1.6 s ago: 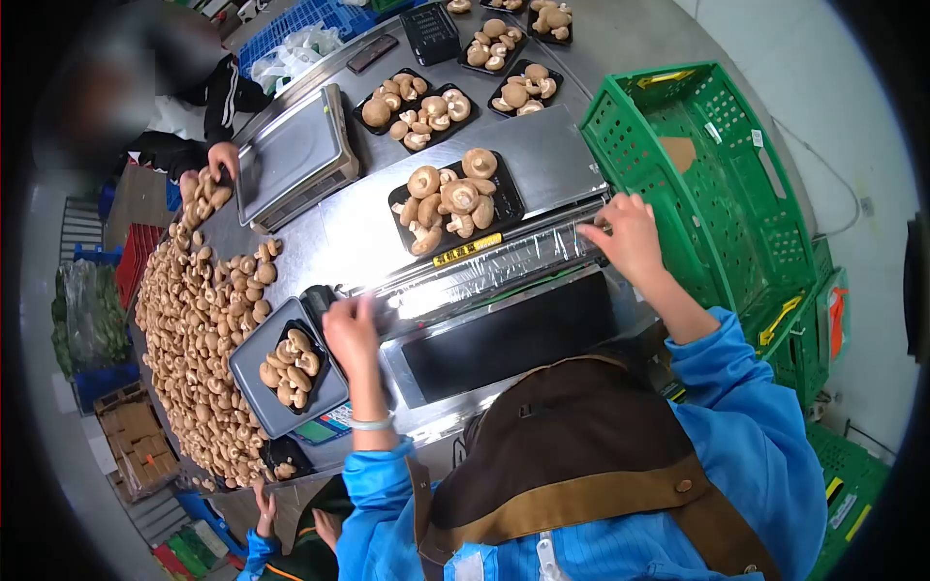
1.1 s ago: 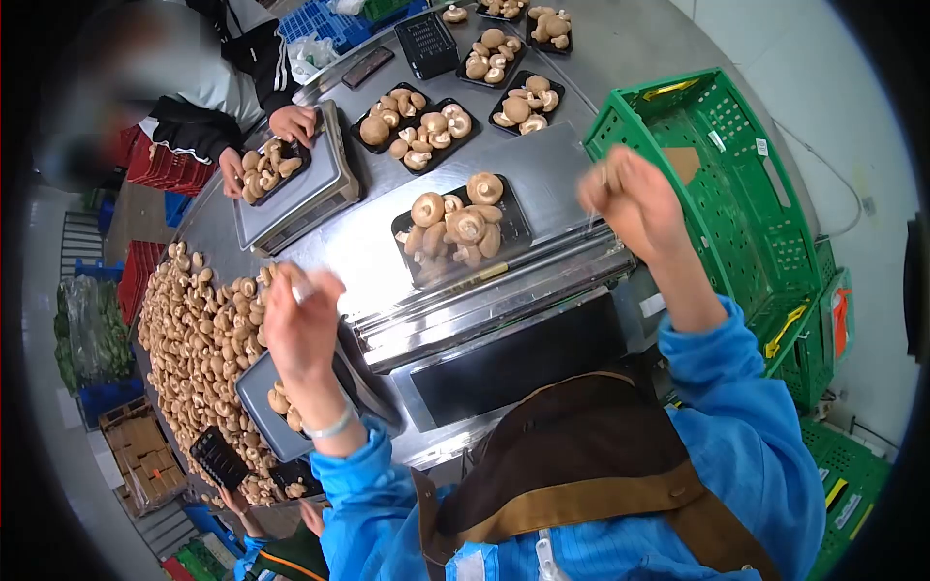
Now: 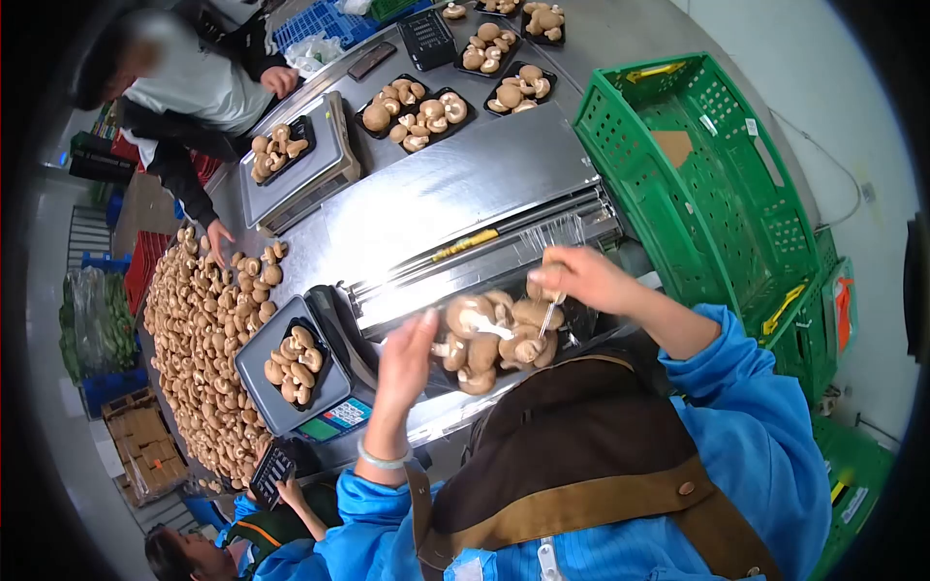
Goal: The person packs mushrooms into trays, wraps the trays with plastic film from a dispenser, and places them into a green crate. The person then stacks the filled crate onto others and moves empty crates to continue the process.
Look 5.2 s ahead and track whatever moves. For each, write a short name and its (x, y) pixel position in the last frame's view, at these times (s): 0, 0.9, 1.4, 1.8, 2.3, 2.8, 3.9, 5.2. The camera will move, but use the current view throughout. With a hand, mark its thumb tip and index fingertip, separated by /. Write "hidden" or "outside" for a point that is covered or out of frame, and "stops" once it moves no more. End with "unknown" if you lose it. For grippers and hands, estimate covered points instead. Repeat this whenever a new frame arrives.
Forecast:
black tray of mushrooms: (497, 334) (560, 347) (608, 441) (729, 201) (659, 131) (667, 118) stops
black tray of mushrooms: (280, 150) (280, 150) (280, 150) (280, 150) (280, 150) (280, 150) (280, 150) (484, 236)
clear plastic wrapping film: (523, 283) (487, 262) (487, 262) (487, 262) (487, 262) (487, 262) (487, 262) (483, 246)
left hand: (429, 313)/(442, 332) (511, 316)/(520, 298) (626, 420)/(647, 392) (669, 276)/(689, 245) (697, 245)/(702, 237) (237, 332)/(231, 329) (385, 224)/(364, 206) (416, 204)/(422, 223)
right hand: (532, 274)/(550, 281) (622, 335)/(625, 336) (643, 418)/(633, 385) (759, 196)/(744, 180) (668, 127)/(669, 129) (547, 129)/(538, 114) (527, 175)/(531, 147) (508, 173)/(520, 179)

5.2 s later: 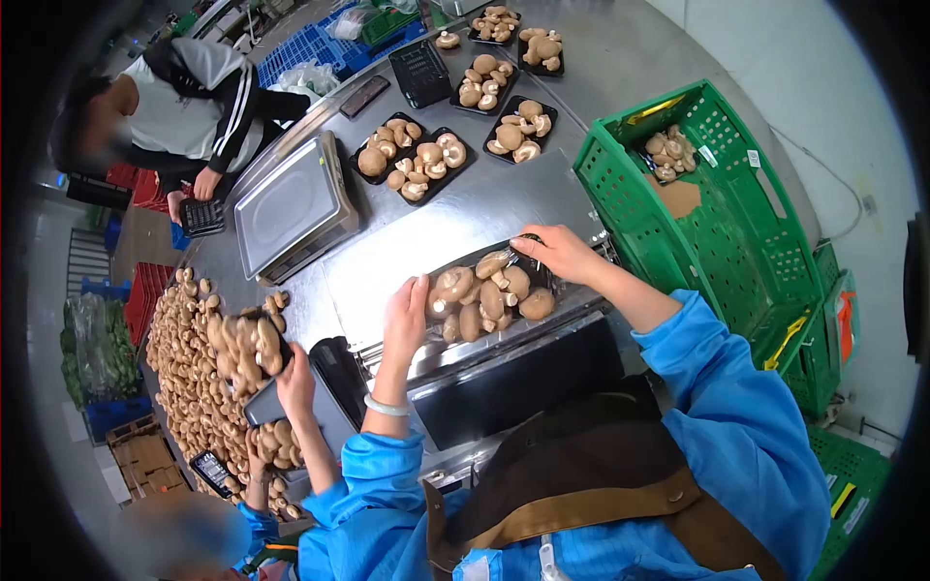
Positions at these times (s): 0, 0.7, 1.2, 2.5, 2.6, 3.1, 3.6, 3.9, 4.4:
black tray of mushrooms: (490, 293) (529, 385) (570, 391) (694, 188) (691, 188) (700, 187) stops
black tray of mushrooms: (247, 349) (247, 349) (247, 349) (247, 349) (247, 349) (247, 349) (247, 349) (247, 349) (483, 290)
clear plastic wrapping film: (490, 308) (531, 327) (501, 321) (501, 321) (501, 321) (501, 321) (497, 320) (460, 237) (497, 300)
left hand: (421, 277)/(428, 292) (475, 385)/(469, 391) (502, 373)/(501, 364) (445, 238)/(439, 229) (395, 232)/(385, 212) (432, 253)/(415, 223) (414, 347)/(416, 362) (318, 263)/(336, 269) (436, 274)/(433, 274)
right hand: (515, 242)/(526, 243) (584, 349)/(593, 348) (651, 371)/(656, 366) (716, 195)/(703, 196) (707, 194)/(701, 204) (570, 257)/(566, 225) (575, 283)/(585, 289) (593, 166)/(587, 186) (493, 238)/(502, 237)

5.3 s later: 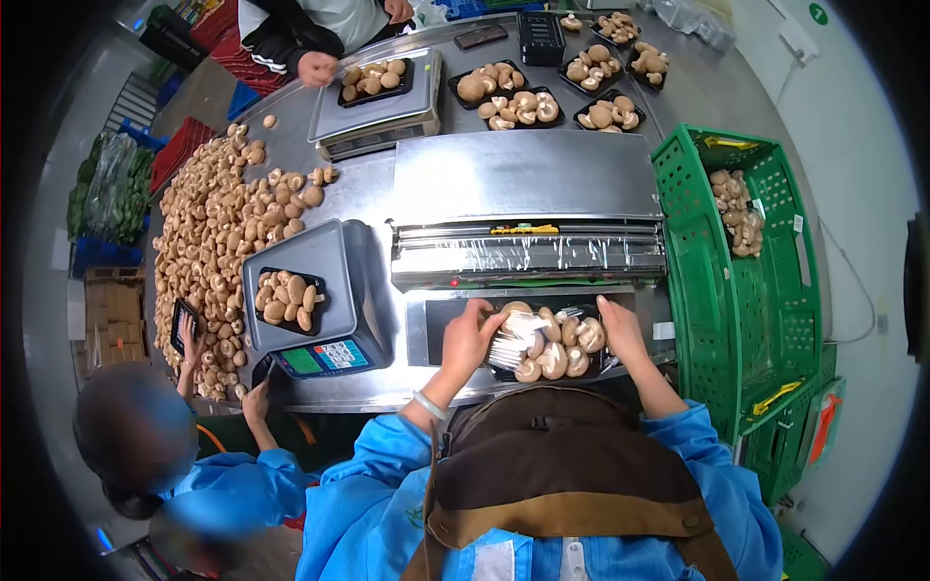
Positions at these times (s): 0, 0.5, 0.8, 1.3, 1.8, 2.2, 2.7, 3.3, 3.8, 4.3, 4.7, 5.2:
black tray of mushrooms: (549, 343) (581, 367) (589, 364) (625, 437) (766, 284) (753, 273) stops
black tray of mushrooms: (289, 301) (289, 301) (289, 301) (289, 301) (289, 301) (289, 301) (303, 303) (422, 204) (548, 178) (540, 179) (531, 180) (531, 180)
left hand: (499, 314)/(488, 313) (487, 314)/(485, 308) (572, 328)/(595, 311) (665, 429)/(672, 411) (657, 279)/(656, 273) (419, 236)/(417, 227) (253, 273)/(261, 285) (345, 198)/(360, 201) (534, 171)/(532, 132) (540, 179)/(538, 147) (480, 159)/(479, 145) (458, 241)/(448, 255)
right hand: (601, 298)/(603, 318) (672, 368)/(675, 362) (615, 372)/(624, 366) (690, 417)/(690, 377) (789, 284)/(783, 279) (781, 246)/(787, 251) (328, 307)/(342, 290) (470, 206)/(475, 165) (593, 165)/(593, 148) (580, 165)/(575, 156) (606, 165)/(598, 153) (618, 244)/(625, 254)

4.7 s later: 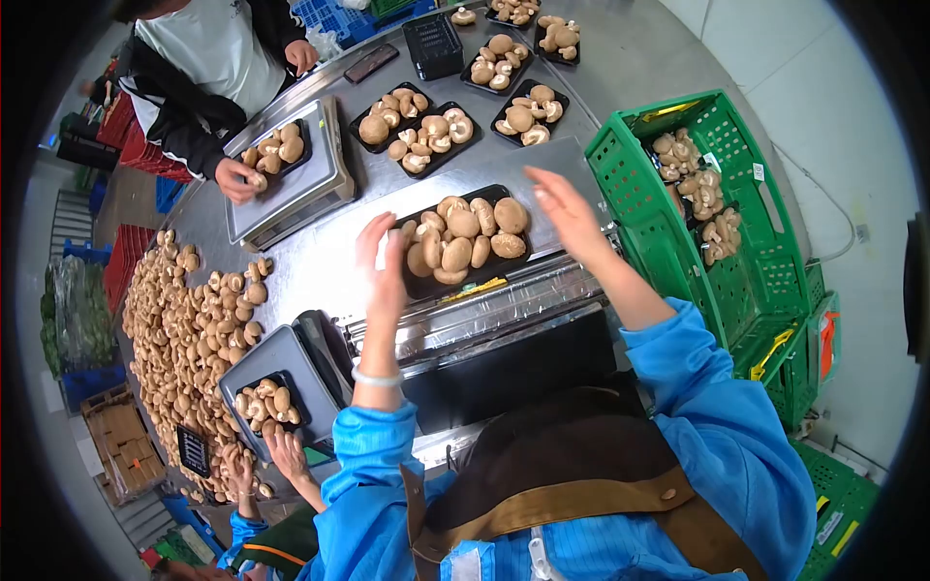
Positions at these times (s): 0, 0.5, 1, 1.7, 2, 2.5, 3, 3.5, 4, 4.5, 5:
black tray of mushrooms: (464, 240) (464, 240) (464, 240) (497, 323) (524, 388) (525, 392) (573, 410) (611, 484) (650, 446) (760, 286) (742, 273)
clear plastic wrapping film: (487, 308) (488, 304) (448, 206) (490, 296) (500, 321) (497, 299) stops
left hand: (399, 243)/(393, 224) (407, 329)/(402, 345) (375, 209)/(381, 207) (407, 307)/(420, 321) (464, 372)/(464, 377) (470, 379)/(452, 381) (481, 387)/(480, 372) (604, 438)/(614, 402) (645, 419)/(650, 398) (744, 243)/(761, 221) (716, 247)/(736, 223)
right hand: (539, 201)/(527, 185) (573, 278)/(583, 284) (501, 159)/(504, 159) (536, 256)/(536, 271) (556, 337)/(568, 346) (567, 339)/(578, 343) (652, 383)/(658, 381) (606, 457)/(598, 469) (680, 450)/(675, 393) (780, 274)/(771, 285) (757, 268)/(762, 280)

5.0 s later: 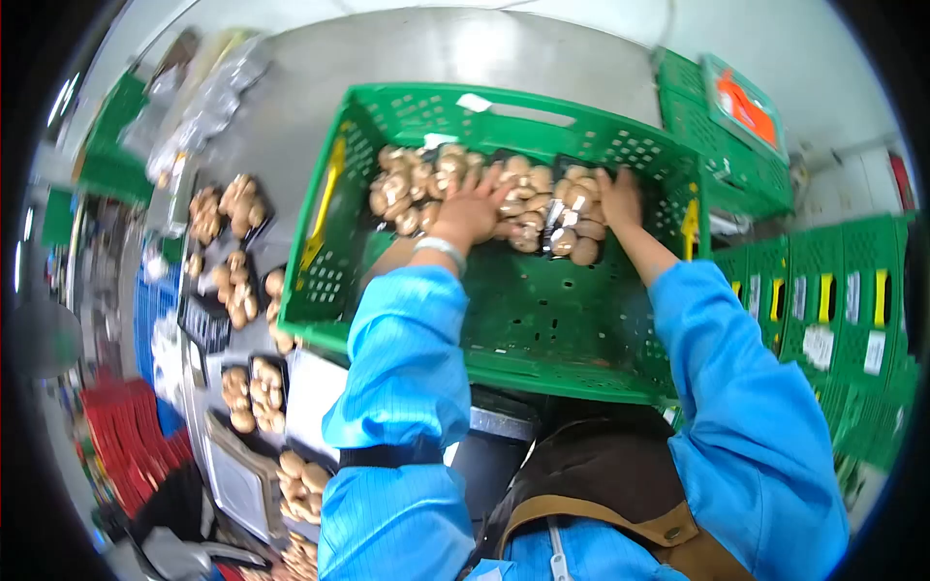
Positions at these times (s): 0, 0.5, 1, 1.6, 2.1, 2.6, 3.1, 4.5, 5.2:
black tray of mushrooms: (304, 487) (304, 487) (327, 492) (324, 512) (324, 512) (328, 510) outside (549, 537) (625, 412)
clear plastic wrapping film: (398, 478) (398, 478) (398, 478) (399, 485) (343, 529) (348, 455) (392, 507) (394, 449) (394, 449)
left hand: (519, 231)/(515, 174) (295, 485)/(265, 472) (315, 510)/(301, 500) (367, 557)/(368, 559) outside (298, 503)/(307, 500) (340, 579)/outside (509, 540)/(491, 521) (560, 419)/(559, 399)
right hand: (593, 173)/(614, 169) (528, 203)/(531, 168) (316, 488)/(295, 466) (393, 460)/(398, 440) (306, 524)/(322, 522) (305, 459)/(307, 446) (348, 542)/(372, 524) (544, 511)/(533, 510) (640, 407)/(643, 319)

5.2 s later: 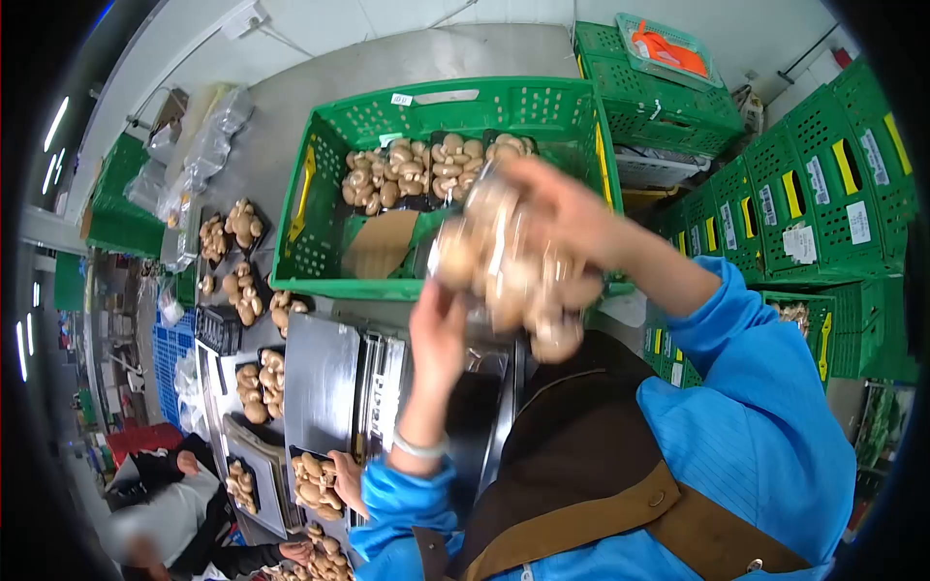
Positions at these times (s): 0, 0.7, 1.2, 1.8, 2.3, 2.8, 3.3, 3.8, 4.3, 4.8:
black tray of mushrooms: (516, 264) (561, 161) (556, 168) stops
black tray of mushrooms: (317, 485) (317, 485) (317, 485) (317, 485) (317, 485) (317, 485) (318, 439) (318, 445) (318, 445) (346, 453)
green plastic crate: (448, 192) (448, 192) (448, 192) (475, 201) (444, 217) (432, 204) stops
clear plastic wrapping film: (385, 392) (385, 392) (385, 392) (385, 392) (385, 392) (385, 392) (385, 392) (414, 418) (315, 408) (395, 423)
left hand: (477, 298)/(473, 281) (516, 187)/(516, 155) (507, 187)/(513, 157) (576, 281)/(552, 275) (539, 316)/(531, 285) (290, 485)/(278, 474) (291, 463)/(286, 455) (367, 505)/(373, 514) (263, 492)/(268, 486) (308, 474)/(330, 478)
right hand: (516, 246)/(501, 180) (554, 129)/(565, 122) (555, 162)/(556, 146) (593, 220)/(610, 219) (581, 262)/(577, 254) (334, 439)/(313, 416) (317, 432)/(292, 406) (379, 398)/(386, 383) (253, 391)/(258, 391) (315, 427)/(324, 412)

